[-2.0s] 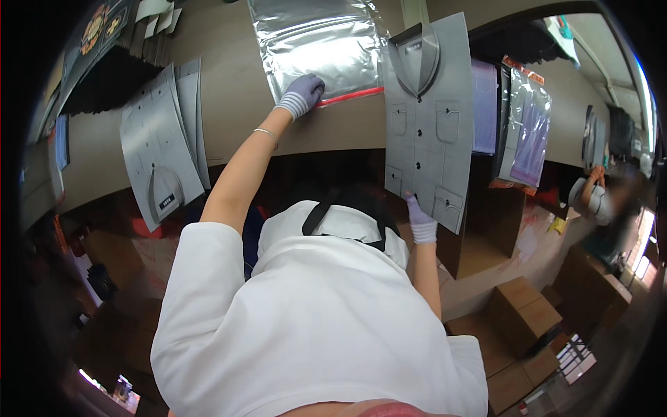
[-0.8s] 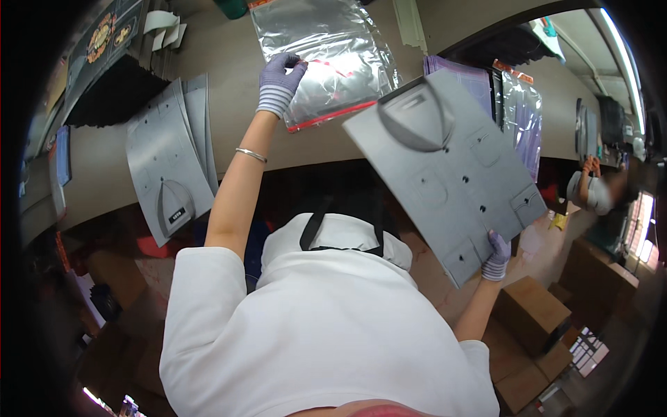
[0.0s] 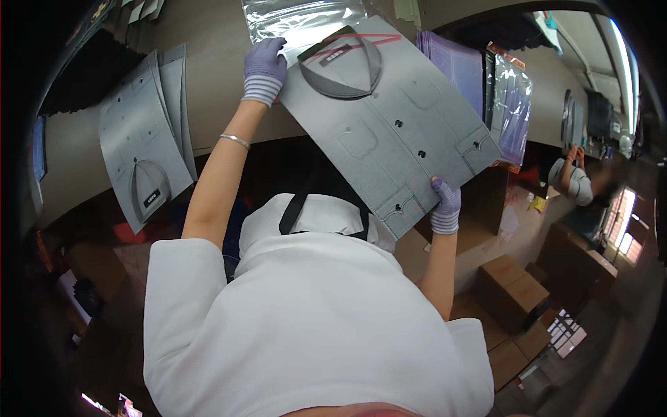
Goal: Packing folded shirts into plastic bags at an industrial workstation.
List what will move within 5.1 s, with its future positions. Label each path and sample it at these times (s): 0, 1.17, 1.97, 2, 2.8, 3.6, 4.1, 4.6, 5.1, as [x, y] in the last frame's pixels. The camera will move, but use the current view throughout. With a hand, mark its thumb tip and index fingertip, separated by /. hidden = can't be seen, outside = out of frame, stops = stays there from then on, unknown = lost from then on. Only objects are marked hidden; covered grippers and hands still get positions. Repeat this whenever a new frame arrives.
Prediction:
grey folded paper shirt: [388, 127] [346, 101] [339, 100] [337, 101] [349, 116] [358, 64] [371, 57] [347, 87] [344, 78]
clear plastic bag with red strip: [307, 21] [324, 12] [317, 36] [317, 38] [349, 113] [358, 64] [371, 57] [347, 87] [344, 78]
purple folded paper trousers: [459, 71] [459, 71] [459, 71] [459, 71] [459, 71] [456, 90] [390, 157] [338, 62] [337, 62]
left hand: [283, 53]/[286, 44] [261, 58]/[254, 64] [265, 70]/[263, 72] [263, 71]/[263, 72] [304, 201]/[306, 195] [350, 101]/[348, 96] [360, 87]/[358, 84] [331, 111]/[332, 105] [296, 136]/[304, 143]
right hand: [437, 180]/[439, 163] [387, 98]/[387, 98] [377, 39]/[380, 35] [380, 42]/[382, 38] [435, 151]/[435, 139] [446, 125]/[434, 137] [388, 211]/[385, 209] [346, 123]/[343, 112] [307, 143]/[308, 141]

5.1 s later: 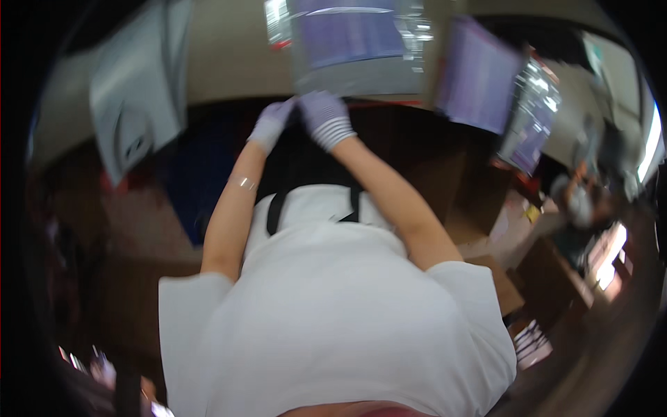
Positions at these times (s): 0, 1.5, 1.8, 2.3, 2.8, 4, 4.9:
grey folded paper shirt: [356, 42] [322, 10] [506, 81] [532, 108] [525, 106] stops
clear plastic bag with red strip: [356, 42] [323, 8] [505, 74] [532, 108] [525, 106] stops
purple folded paper trousers: [350, 26] outside [490, 56] hidden hidden hidden hidden
grey folded paper shirt: [135, 89] [135, 89] [135, 89] [135, 89] [109, 93] [455, 98] [364, 114]
left hand: [291, 99]/[300, 107] [217, 66]/[232, 52] [205, 72]/[221, 58] [226, 70]/[231, 71] [129, 88]/[123, 90] [313, 17]/[311, 18] outside
right hand: [303, 108]/[305, 105] [361, 36]/[373, 37] [523, 134]/[526, 124] [504, 118]/[512, 115] [465, 75]/[464, 57] [479, 181]/[487, 174] [429, 166]/[425, 158]

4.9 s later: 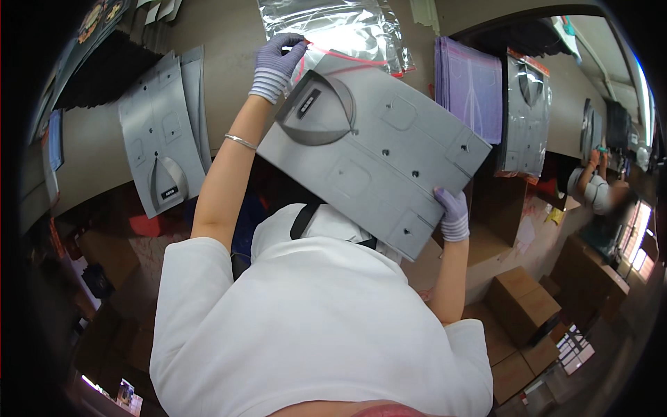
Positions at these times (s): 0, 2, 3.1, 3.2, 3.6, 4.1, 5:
grey folded paper shirt: [375, 151] [360, 112] [356, 119] [351, 118] [367, 125] [373, 114] [333, 64]
clear plastic bag with red strip: [333, 26] [340, 37] [347, 63] [349, 66] [361, 83] [376, 108] [339, 63]
purple folded paper trousers: [472, 92] [472, 92] [472, 92] [472, 92] [472, 92] [472, 92] [471, 128]
left hand: [305, 44]/[303, 40] [294, 75]/[291, 75] [296, 111]/[292, 117] [297, 113]/[295, 117] [315, 156]/[313, 161] [325, 215]/[332, 211] [340, 114]/[340, 110]
right hand: [438, 191]/[435, 185] [420, 94]/[421, 88] [413, 114]/[416, 109] [410, 122]/[411, 117] [424, 141]/[423, 136] [438, 174]/[436, 177] [470, 170]/[463, 172]

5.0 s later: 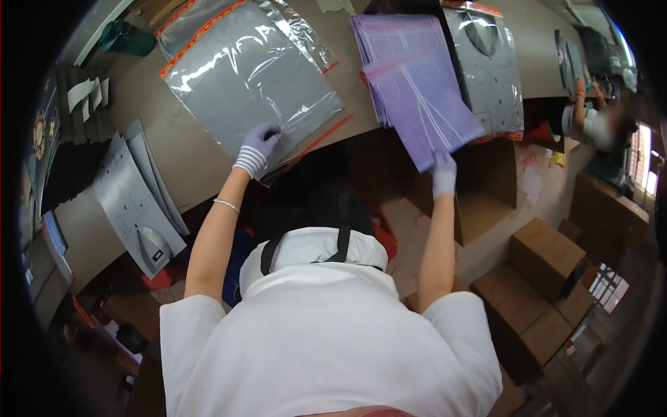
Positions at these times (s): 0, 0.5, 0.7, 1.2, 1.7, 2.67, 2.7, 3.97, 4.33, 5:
grey folded paper shirt: [255, 89] [268, 83] [273, 93] [279, 111] [277, 117] [270, 123] [266, 125] [368, 80] [539, 122] [495, 61]
clear plastic bag with red strip: [255, 89] [268, 83] [273, 93] [279, 111] [277, 117] [270, 123] [266, 125] [362, 73] [539, 122] [495, 61]
purple folded paper trousers: [422, 104] [336, 154] [265, 91] [262, 108] [264, 110] [256, 111] [254, 115] [340, 85] [539, 120] [501, 60]
grey folded paper shirt: [135, 206] [135, 206] [135, 206] [135, 206] [135, 206] [135, 206] [135, 206] [135, 206] [135, 206] [117, 188]
left hand: [279, 135]/[277, 132] [301, 117]/[301, 112] [299, 142]/[298, 135] [257, 179]/[266, 182] [258, 180]/[263, 181] [247, 181]/[253, 185] [244, 182]/[251, 184] [191, 177]/[202, 163] [196, 181]/[203, 173] [130, 209]/[123, 205]
right hand: [436, 149]/[430, 152] [356, 204]/[352, 199] [296, 139]/[294, 122] [303, 184]/[300, 177] [280, 200]/[278, 194] [280, 182]/[280, 172] [292, 178]/[292, 166] [445, 128]/[444, 109] [554, 85]/[549, 86] [391, 77]/[386, 73]

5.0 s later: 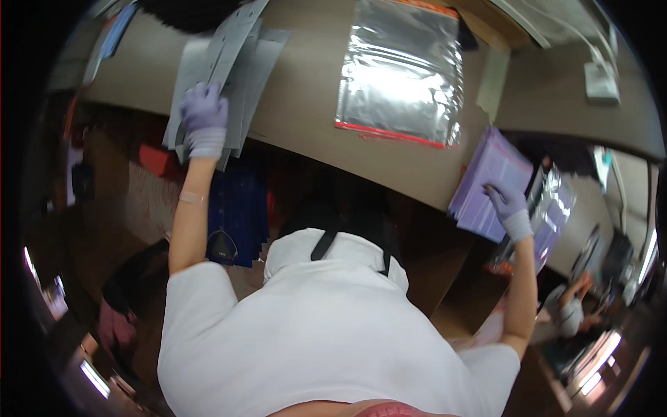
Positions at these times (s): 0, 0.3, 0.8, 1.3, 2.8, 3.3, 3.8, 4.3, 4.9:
grey folded paper shirt: [221, 68] [402, 170] [479, 211] [427, 179] [423, 188] [392, 161] [394, 157] [391, 153] [402, 116]
clear plastic bag with red strip: [401, 71] [401, 71] [397, 83] [385, 75] [406, 78] [408, 78] [406, 100] [391, 148] [402, 113]
left hand: [221, 97]/[218, 86] [346, 201]/[358, 204] [379, 116]/[380, 116] [374, 89]/[371, 87] [358, 122]/[359, 117] [356, 92]/[357, 93] [352, 120]/[345, 115] [322, 214]/[320, 211] [338, 203]/[340, 202]
right hand: [491, 188]/[487, 183] [516, 227]/[486, 204] [465, 279]/[470, 275] [428, 266]/[431, 259] [430, 245]/[435, 238] [444, 178]/[443, 179] [456, 153]/[456, 154] [417, 226]/[416, 220] [396, 209]/[395, 204]

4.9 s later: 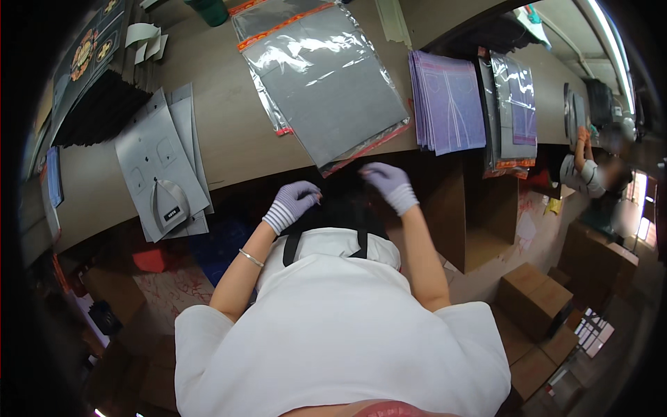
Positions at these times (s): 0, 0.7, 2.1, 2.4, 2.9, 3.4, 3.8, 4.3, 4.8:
grey folded paper shirt: [328, 89] [335, 86] [317, 106] [309, 117] [296, 112] [327, 94] [558, 122] [509, 101] [515, 113]
clear plastic bag with red strip: [326, 87] [335, 86] [317, 106] [309, 117] [296, 112] [328, 91] [556, 117] [509, 101] [515, 113]
purple folded paper trousers: [451, 102] [473, 162] [313, 95] [308, 101] [298, 98] [318, 82] [557, 125] hidden hidden
grey folded paper shirt: [158, 165] [158, 165] [158, 165] [158, 165] [158, 165] [158, 165] [158, 165] [155, 171] [151, 194]
left hand: [316, 196]/[318, 195] [346, 131]/[344, 131] [290, 170]/[296, 172] [267, 179]/[274, 181] [235, 168]/[258, 155] [217, 163]/[228, 150] [207, 174]/[217, 163] [193, 172]/[176, 172] [150, 235]/[149, 223]
right hand: [371, 172]/[367, 168] [461, 215]/[454, 214] [299, 178]/[297, 171] [481, 166]/[484, 166] [319, 170]/[313, 167] [353, 111]/[358, 103] [577, 174]/[581, 166] [501, 128]/[508, 115] [435, 118]/[372, 134]

